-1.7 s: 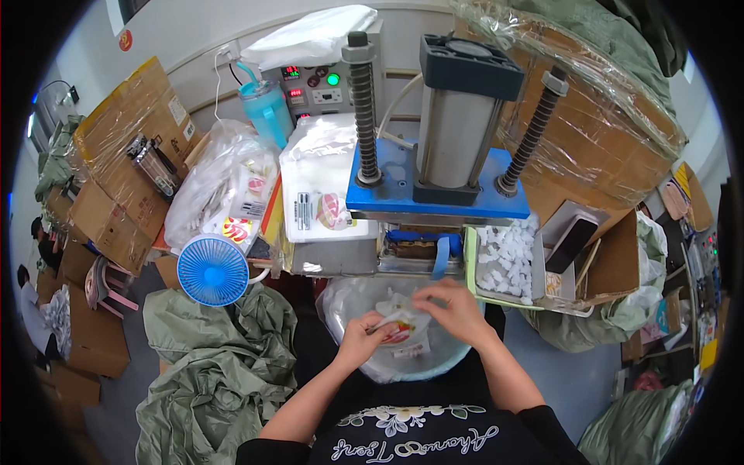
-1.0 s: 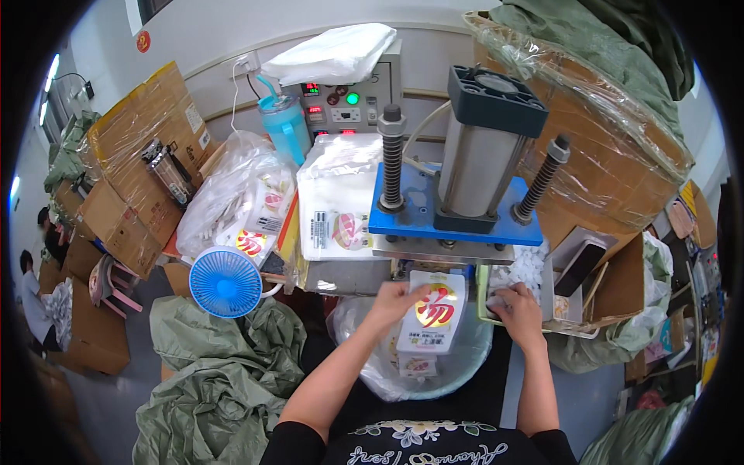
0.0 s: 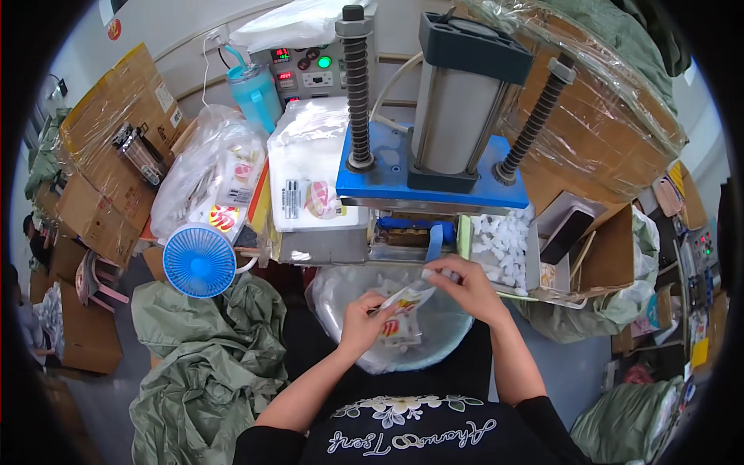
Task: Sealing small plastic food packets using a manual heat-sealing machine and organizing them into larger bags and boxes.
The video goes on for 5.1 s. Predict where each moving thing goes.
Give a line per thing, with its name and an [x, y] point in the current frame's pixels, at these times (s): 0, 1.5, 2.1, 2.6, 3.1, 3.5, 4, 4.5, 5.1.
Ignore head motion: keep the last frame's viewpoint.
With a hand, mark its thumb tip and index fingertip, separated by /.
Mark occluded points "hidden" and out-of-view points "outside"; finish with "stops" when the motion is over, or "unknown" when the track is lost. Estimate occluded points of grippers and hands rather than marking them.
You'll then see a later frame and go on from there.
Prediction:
printed white pouch: [403, 300] [388, 320] [388, 320] [388, 320] [388, 320] hidden hidden hidden hidden
printed white pouch: [316, 200] [359, 279] [410, 294] [397, 329] [397, 329] [397, 329] [397, 329] [397, 329] hidden
printed white pouch: hidden [317, 222] [317, 222] [317, 221] [369, 286] [400, 313] [412, 277] [399, 345] [399, 345]
printed white pouch: hidden hidden hidden hidden [313, 200] [313, 200] [313, 200] [329, 249] [401, 315]
small white plastic spout: [428, 276] [413, 253] hidden hidden hidden hidden hidden hidden hidden
small white plastic spout: hidden [445, 263] [416, 240] [415, 239] [413, 238] hidden hidden hidden hidden
small white plastic spout: hidden hidden hidden [488, 245] [428, 269] [416, 275] hidden hidden hidden
small white plastic spout: hidden hidden hidden hidden hidden hidden hidden [483, 250] [427, 279]
left hand: [393, 308]/[391, 306] [357, 297]/[355, 294] [399, 279]/[399, 289] [367, 263]/[357, 240] [370, 308]/[370, 304] [394, 308]/[392, 310] [389, 247]/[386, 247] [329, 275]/[329, 271] [392, 307]/[390, 308]
right hand: [440, 276]/[435, 266] [451, 268]/[449, 259] [464, 261]/[462, 241] [500, 246]/[491, 240] [432, 274]/[428, 265] [431, 282]/[427, 266] [478, 261]/[478, 255] [484, 255]/[486, 246] [425, 290]/[423, 278]

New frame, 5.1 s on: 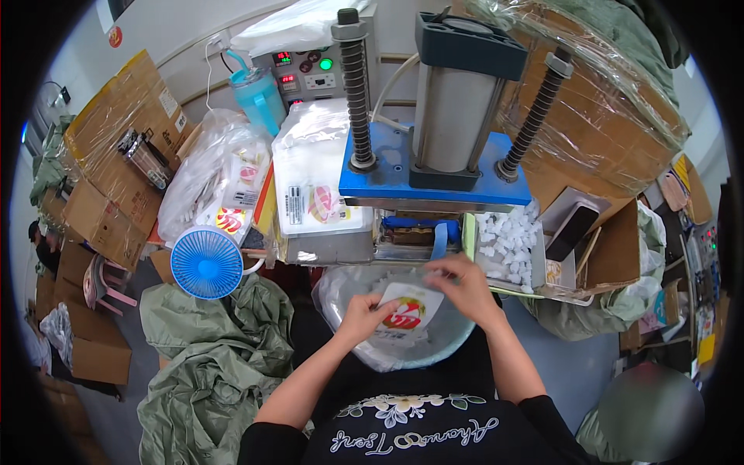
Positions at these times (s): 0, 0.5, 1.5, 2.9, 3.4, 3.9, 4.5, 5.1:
printed white pouch: [406, 312] [415, 307] [427, 272] [427, 272] hidden hidden hidden hidden
printed white pouch: [320, 205] [320, 205] [311, 247] [399, 323] [399, 323] [399, 323] [399, 323] hidden
printed white pouch: hidden hidden [323, 199] [328, 231] [396, 295] [419, 281] [423, 270] [423, 270]
printed white pouch: hidden hidden hidden hidden [321, 216] [321, 216] [322, 237] [392, 301]
small white plastic spout: hidden hidden hidden hidden [413, 271] [422, 231] hidden hidden
small white plastic spout: hidden hidden hidden hidden hidden hidden [493, 243] [412, 290]
left hand: [397, 304]/[395, 306] [407, 297]/[406, 301] [328, 272]/[332, 258] [352, 264]/[337, 234] [384, 306]/[384, 302] [409, 264]/[411, 272] [345, 270]/[338, 245] [384, 310]/[383, 306]
right hand: [429, 286]/[427, 274] [441, 279]/[441, 265] [498, 255]/[496, 248] [493, 253]/[492, 245] [427, 272]/[426, 260] [482, 244]/[483, 232] [494, 246]/[493, 238] [421, 289]/[417, 278]

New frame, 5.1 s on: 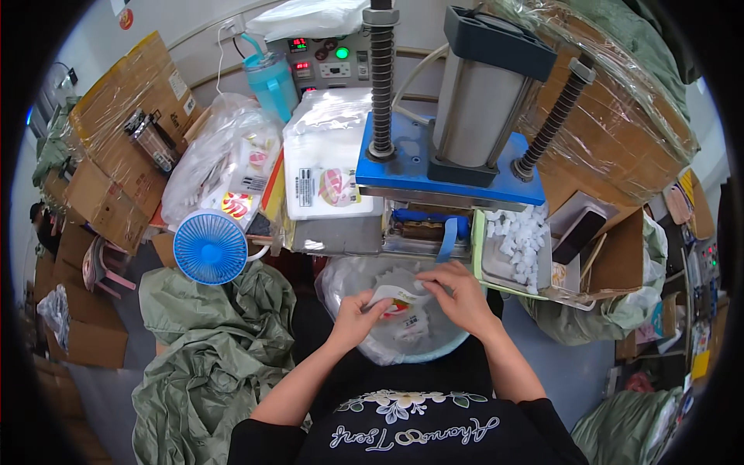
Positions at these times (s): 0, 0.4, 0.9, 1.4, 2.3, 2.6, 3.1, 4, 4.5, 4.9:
printed white pouch: [398, 295] [406, 312] [424, 273] [425, 261] hidden hidden hidden hidden hidden hidden
printed white pouch: [330, 187] [330, 187] [330, 187] [336, 215] [408, 315] [428, 274] [400, 319] stops
printed white pouch: hidden hidden hidden hidden [330, 196] [330, 196] [333, 208] [413, 284] [406, 318] [406, 318]
printed white pouch: hidden hidden hidden hidden hidden hidden hidden [326, 189] [326, 189] [327, 232]
small white plastic spout: hidden hidden hidden hidden [429, 280] [429, 222] hidden hidden hidden hidden
small white plastic spout: hidden hidden hidden hidden hidden hidden [499, 242] [421, 239] hidden hidden
left hand: [389, 304]/[387, 300] [396, 302]/[396, 303] [419, 246]/[420, 256] [361, 257]/[346, 225] [403, 305]/[402, 306] [420, 251]/[425, 258] [364, 256]/[342, 215] [404, 283]/[399, 288] [398, 241]/[396, 230] [332, 256]/[332, 251]
right hand: [428, 284]/[423, 273] [435, 282]/[428, 274] [506, 245]/[509, 233] [511, 239]/[509, 226] [434, 288]/[428, 273] [493, 242]/[494, 227] [501, 250]/[503, 234] [460, 256]/[462, 236] [492, 256]/[495, 251] [521, 243]/[523, 230]

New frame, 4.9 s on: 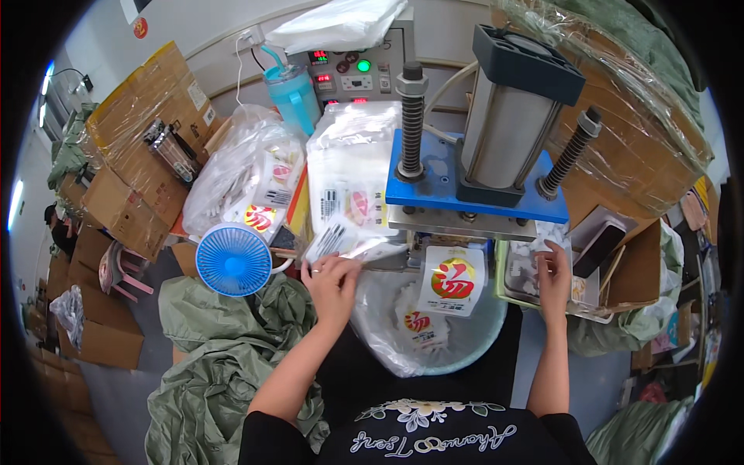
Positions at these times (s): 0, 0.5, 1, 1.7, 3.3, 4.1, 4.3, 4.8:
printed white pouch: [351, 245] [423, 304] [448, 292] [450, 277] [450, 277] hidden hidden hidden
printed white pouch: [351, 205] [351, 205] [351, 205] [355, 248] [420, 323] [420, 323] [420, 323] hidden
printed white pouch: hidden hidden hidden [352, 202] [352, 202] [359, 233] [372, 262] [432, 325]
small white plastic spout: hidden [444, 283] [453, 241] hidden hidden hidden hidden hidden
small white plastic spout: hidden hidden hidden hidden hidden hidden [520, 262] [450, 298]
left hand: [357, 270]/[356, 264] [423, 314]/[421, 314] [438, 273]/[441, 281] [363, 275]/[358, 260] [423, 248]/[423, 254] [381, 264]/[376, 234] [370, 282]/[378, 267] [424, 315]/[422, 317]
right hand: [542, 258]/[544, 245] [458, 287]/[453, 276] [507, 260]/[510, 246] [523, 264]/[523, 259] [513, 265]/[514, 253] [522, 262]/[524, 253] [514, 264]/[516, 254] [460, 297]/[454, 286]

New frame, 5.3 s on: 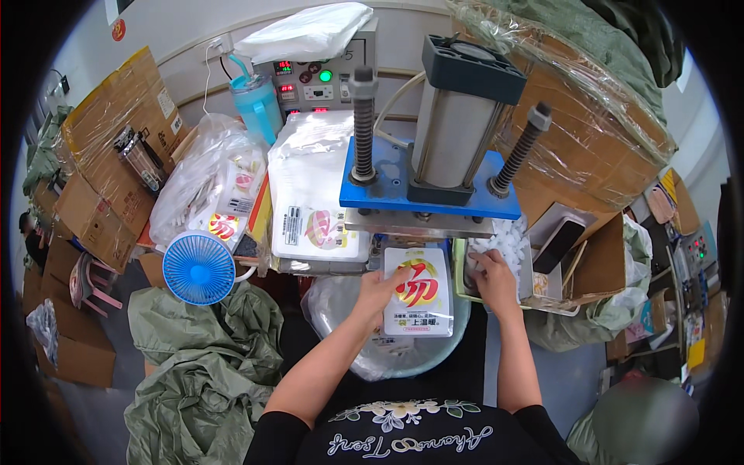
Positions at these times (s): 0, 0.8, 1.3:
printed white pouch: [417, 291] [407, 302] [407, 302]
printed white pouch: [319, 229] [370, 287] [405, 311]
small white plastic spout: [414, 285] [412, 264] hidden
left hand: [409, 268]/[412, 273] [361, 301]/[360, 298] [392, 312]/[391, 311]
right hand: [479, 270]/[478, 254] [482, 278]/[483, 270] [431, 284]/[428, 276]

